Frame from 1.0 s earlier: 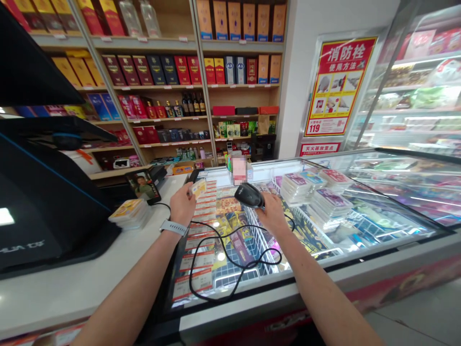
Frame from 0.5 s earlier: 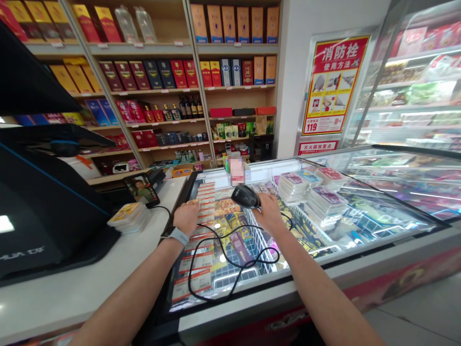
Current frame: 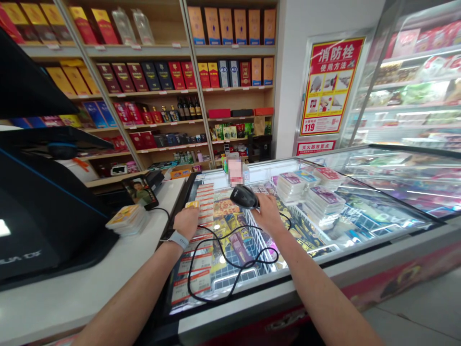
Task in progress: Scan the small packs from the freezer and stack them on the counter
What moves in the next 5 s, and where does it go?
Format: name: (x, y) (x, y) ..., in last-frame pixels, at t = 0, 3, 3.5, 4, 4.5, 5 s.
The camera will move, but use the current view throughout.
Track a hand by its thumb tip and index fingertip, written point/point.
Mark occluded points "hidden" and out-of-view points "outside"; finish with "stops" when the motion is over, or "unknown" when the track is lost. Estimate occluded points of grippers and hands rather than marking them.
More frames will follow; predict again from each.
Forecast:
small purple-label pack: (290, 179) hidden hidden (279, 191) (256, 202) (239, 210)

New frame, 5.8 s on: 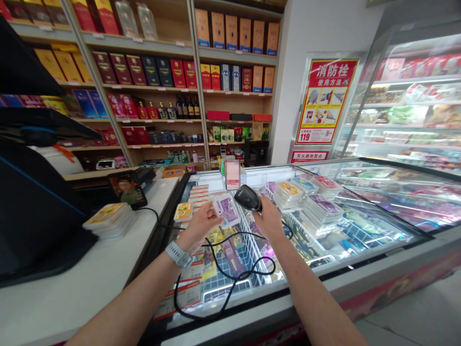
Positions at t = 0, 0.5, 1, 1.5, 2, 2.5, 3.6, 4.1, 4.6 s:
small purple-label pack: (226, 211) (230, 215) (228, 212) (224, 205) (212, 200) (210, 195) (204, 192) (209, 190) (214, 188)
left hand: (229, 219)/(227, 201) (230, 220)/(231, 210) (231, 220)/(232, 212) (229, 218)/(228, 207) (216, 207)/(212, 200) (210, 206)/(204, 188) (203, 202)/(198, 185) unknown

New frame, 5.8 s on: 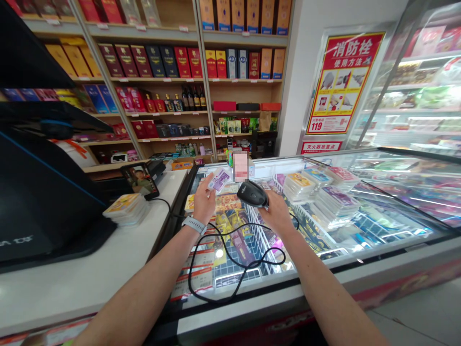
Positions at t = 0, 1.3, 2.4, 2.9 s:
small purple-label pack: (220, 180) (216, 184) (154, 214) (155, 210)
left hand: (216, 191)/(213, 175) (212, 192)/(206, 176) (146, 221)/(157, 214) (152, 222)/(163, 217)

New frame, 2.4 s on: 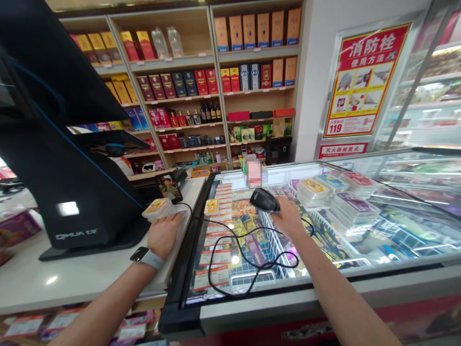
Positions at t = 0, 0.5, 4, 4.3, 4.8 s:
small yellow-label pack: (314, 185) (314, 185) (304, 181) (285, 181) (248, 182)
left hand: (174, 221)/(182, 215) (178, 222)/(187, 218) (299, 182)/(302, 181) (278, 181)/(281, 179) (246, 186)/(246, 179)

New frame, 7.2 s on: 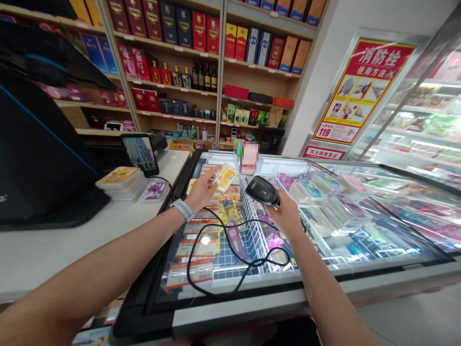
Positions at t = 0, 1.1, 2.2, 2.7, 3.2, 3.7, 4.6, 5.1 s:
small yellow-label pack: hidden (224, 173) (223, 172) (224, 172) (224, 172) (219, 171) (155, 185) (157, 185)

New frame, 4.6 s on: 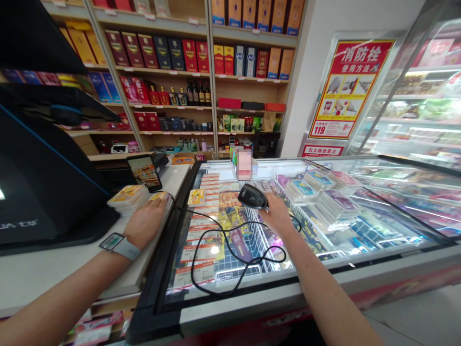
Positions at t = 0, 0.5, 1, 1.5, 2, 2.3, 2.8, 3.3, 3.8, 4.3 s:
small yellow-label pack: (196, 197) (196, 197) (196, 197) (196, 197) (196, 197) (196, 197) (198, 192) (195, 184) (159, 196) hidden
left hand: (158, 209)/(168, 199) (165, 209)/(167, 209) (166, 208)/(169, 201) (169, 209)/(173, 200) (189, 204)/(187, 195) (207, 202)/(198, 192) (203, 198)/(201, 194) (190, 193)/(190, 188) (156, 204)/(157, 203) (182, 202)/(179, 197)

